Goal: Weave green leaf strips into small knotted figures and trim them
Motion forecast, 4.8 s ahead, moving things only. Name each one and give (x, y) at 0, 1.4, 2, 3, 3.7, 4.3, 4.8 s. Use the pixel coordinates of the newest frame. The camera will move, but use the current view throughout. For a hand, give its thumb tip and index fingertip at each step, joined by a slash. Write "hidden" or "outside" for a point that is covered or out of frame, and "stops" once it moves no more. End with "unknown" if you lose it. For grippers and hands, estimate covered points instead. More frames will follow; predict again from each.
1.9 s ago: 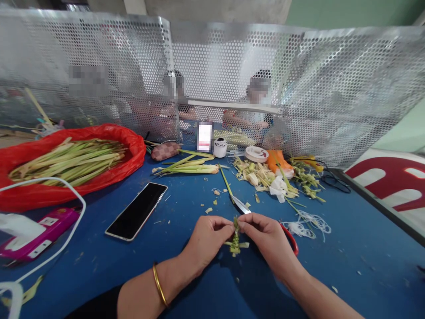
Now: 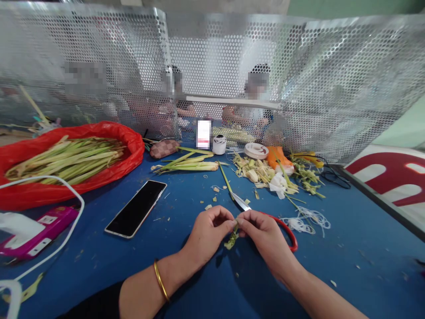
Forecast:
woven green leaf figure: (232, 238) (235, 236) (231, 237) (234, 234) (234, 229) (232, 230) (233, 237)
left hand: (237, 223)/(234, 224) (237, 216)/(231, 221) (234, 218)/(231, 222) (234, 213)/(231, 219) (243, 224)/(242, 230) (237, 222)/(237, 227) (241, 227)/(239, 235)
right hand: (235, 218)/(237, 226) (236, 219)/(241, 226) (235, 222)/(242, 231) (238, 219)/(241, 227) (237, 214)/(243, 210) (239, 210)/(239, 209) (234, 220)/(239, 229)

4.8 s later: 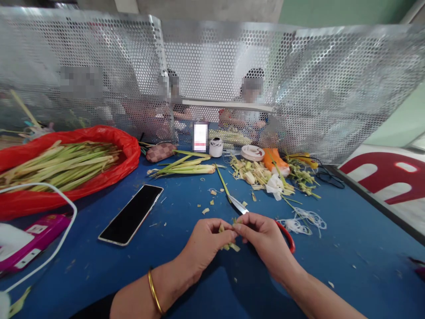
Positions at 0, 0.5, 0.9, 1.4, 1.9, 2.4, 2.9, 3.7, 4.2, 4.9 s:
left hand: (238, 230)/(237, 238) (238, 226)/(237, 232) (234, 224)/(234, 232) (233, 222)/(230, 227) (236, 228)/(237, 235) (232, 224)/(231, 231) (239, 232)/(237, 238) (232, 223)/(230, 228) stops
right hand: (231, 223)/(237, 233) (233, 218)/(236, 225) (233, 220)/(237, 230) (233, 222)/(235, 230) (233, 218)/(232, 226) (234, 217)/(236, 224) (235, 220)/(239, 231) (233, 222)/(236, 230) (235, 215)/(239, 225) (244, 207)/(244, 215)

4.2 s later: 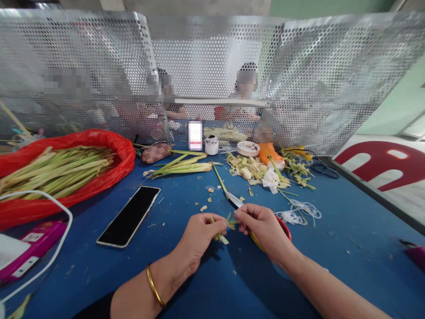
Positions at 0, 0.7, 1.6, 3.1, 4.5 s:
woven green leaf figure: (224, 231) (223, 231) (224, 226) (226, 223) (224, 222)
left hand: (231, 221)/(229, 226) (228, 220)/(227, 226) (231, 221)/(226, 220) (230, 220)/(226, 227) (226, 212)/(224, 223)
right hand: (232, 211)/(236, 221) (240, 203)/(241, 210) (228, 217)/(231, 223) (231, 213)/(237, 223) (236, 224)/(232, 232)

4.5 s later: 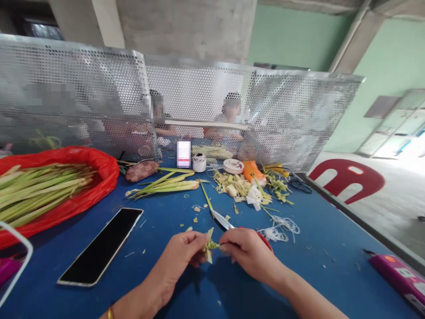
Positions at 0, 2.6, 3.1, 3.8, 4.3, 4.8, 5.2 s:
red and yellow scissors: (242, 236) (242, 236) (242, 236) (235, 232) (238, 217) (219, 212) (211, 274)
single green leaf strip: (207, 198) (207, 198) (202, 188) (156, 185) (160, 190) (161, 189) (167, 191)
left hand: (212, 234)/(210, 247) (203, 215)/(204, 220) (209, 195)/(204, 193) (157, 200)/(156, 199) (157, 206)/(159, 204) (157, 207)/(158, 206) (160, 208)/(163, 207)

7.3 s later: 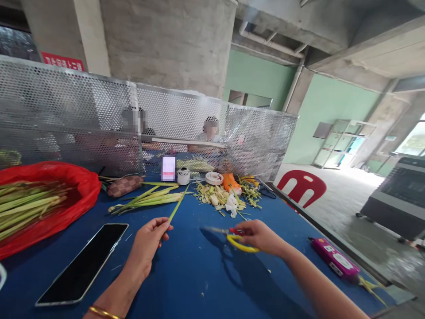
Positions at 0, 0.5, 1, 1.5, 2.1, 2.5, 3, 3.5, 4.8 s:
red and yellow scissors: (234, 237) (206, 225) stops
single green leaf strip: (177, 207) (176, 213) (176, 218) (170, 228) stops
tangled white string: (248, 234) (248, 234) (255, 230) (261, 231) (258, 230) (259, 230) (244, 233) (249, 226) (251, 237)
left hand: (171, 221)/(169, 221) (173, 223)/(169, 221) (183, 218)/(183, 215) (254, 222)/(253, 223) (248, 214)/(247, 217) (251, 214)/(244, 220) (244, 224)/(243, 227) (247, 206)/(244, 202) (187, 269)/(186, 274)
right hand: (237, 239)/(233, 232) (237, 220)/(233, 220) (257, 227)/(260, 232) (263, 230)/(263, 233) (264, 219)/(266, 224) (285, 200)/(282, 200) (333, 178)/(337, 179) (391, 187)/(398, 189) (221, 233)/(218, 232)

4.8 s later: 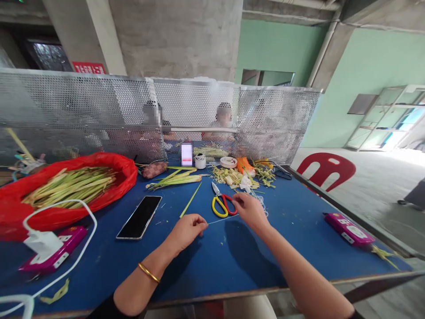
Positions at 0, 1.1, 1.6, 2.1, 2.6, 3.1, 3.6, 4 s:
red and yellow scissors: (221, 201) (279, 249) (260, 236) (236, 242) stops
tangled white string: (261, 206) (259, 207) (259, 206) (259, 206) (255, 200) (247, 204) (259, 208) (257, 205)
short white string piece: hidden hidden (219, 226) (203, 212) (200, 212) (236, 212) (228, 201) (198, 218)
left hand: (208, 224)/(207, 228) (211, 223)/(209, 230) (212, 223)/(210, 232) (203, 205)/(200, 212) (214, 188)/(211, 193) (249, 196)/(248, 201) (230, 198)/(223, 200) (209, 202)/(205, 209)
right hand: (234, 202)/(231, 202) (276, 241)/(272, 253) (249, 227)/(253, 238) (240, 252)/(236, 238) (254, 209)/(251, 213) (246, 201)/(244, 202) (250, 205)/(247, 203) (253, 204)/(249, 197)

